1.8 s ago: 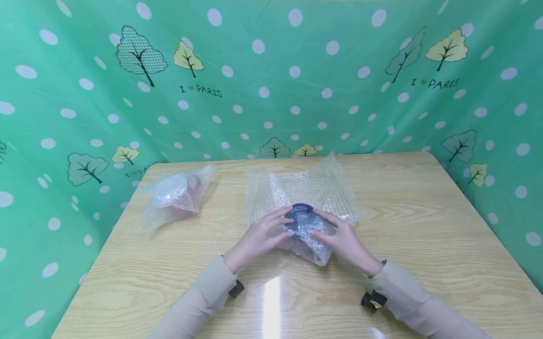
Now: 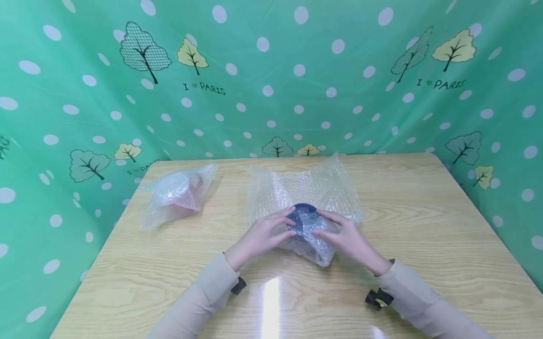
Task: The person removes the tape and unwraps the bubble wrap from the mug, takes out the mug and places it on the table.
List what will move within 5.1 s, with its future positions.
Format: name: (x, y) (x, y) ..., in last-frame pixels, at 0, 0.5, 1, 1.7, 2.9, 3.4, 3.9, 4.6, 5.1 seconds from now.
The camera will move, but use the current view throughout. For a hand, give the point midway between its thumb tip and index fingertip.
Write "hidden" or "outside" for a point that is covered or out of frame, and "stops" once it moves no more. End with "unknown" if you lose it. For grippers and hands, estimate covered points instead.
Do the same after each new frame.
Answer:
right hand: (313, 222) (315, 221) (319, 218) (325, 218) (335, 220) (342, 224) (348, 228) (357, 236) (363, 240)

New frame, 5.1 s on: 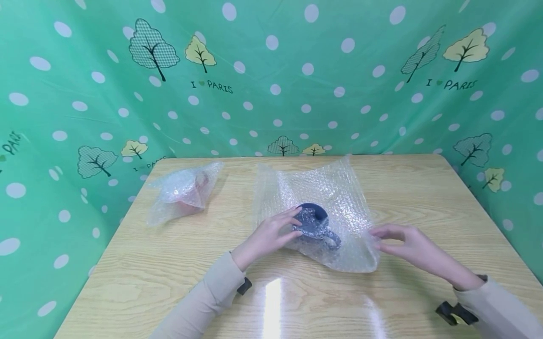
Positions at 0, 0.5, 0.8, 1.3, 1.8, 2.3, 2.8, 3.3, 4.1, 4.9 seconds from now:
right hand: (371, 241) (375, 247) (378, 249) (380, 256) (384, 261) (387, 264) (391, 266) (399, 261) (392, 225) (358, 206)

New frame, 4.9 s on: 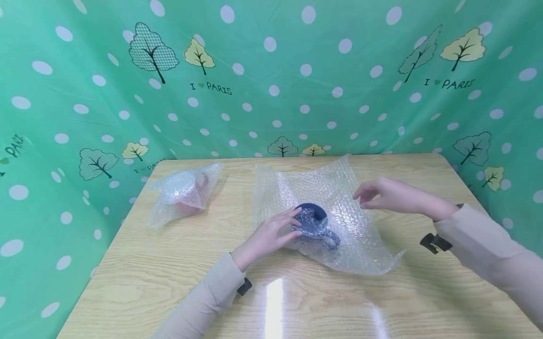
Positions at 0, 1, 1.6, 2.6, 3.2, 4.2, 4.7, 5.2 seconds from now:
right hand: (357, 205) (318, 201) (316, 202) (315, 208) stops

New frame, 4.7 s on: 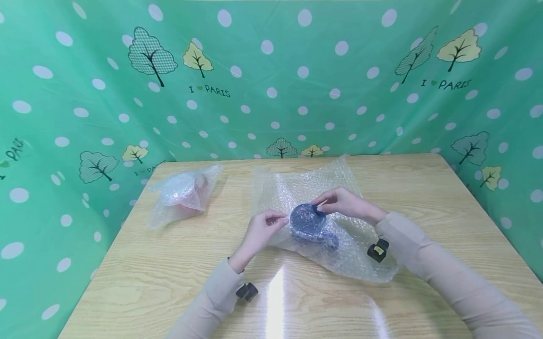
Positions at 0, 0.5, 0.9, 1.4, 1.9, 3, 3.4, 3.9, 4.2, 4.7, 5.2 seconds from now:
clear bubble wrap sheet: (315, 220) (315, 221) (316, 223) (318, 227) (319, 232) (319, 239) (319, 241) (319, 243) stops
left hand: (285, 220) (283, 223) (283, 227) (284, 233) (285, 241) (280, 263) (277, 268) (274, 274) (273, 278) (270, 282) (267, 285)

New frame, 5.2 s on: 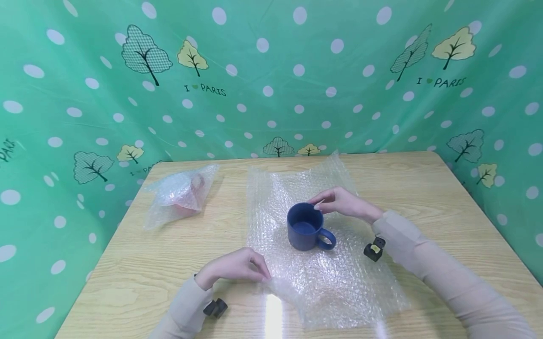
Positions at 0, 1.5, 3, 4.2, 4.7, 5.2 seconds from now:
left hand: (263, 284) (267, 244) (300, 213) (298, 219) (299, 222) (300, 224)
right hand: (310, 207) (322, 207) (329, 228) (324, 238) stops

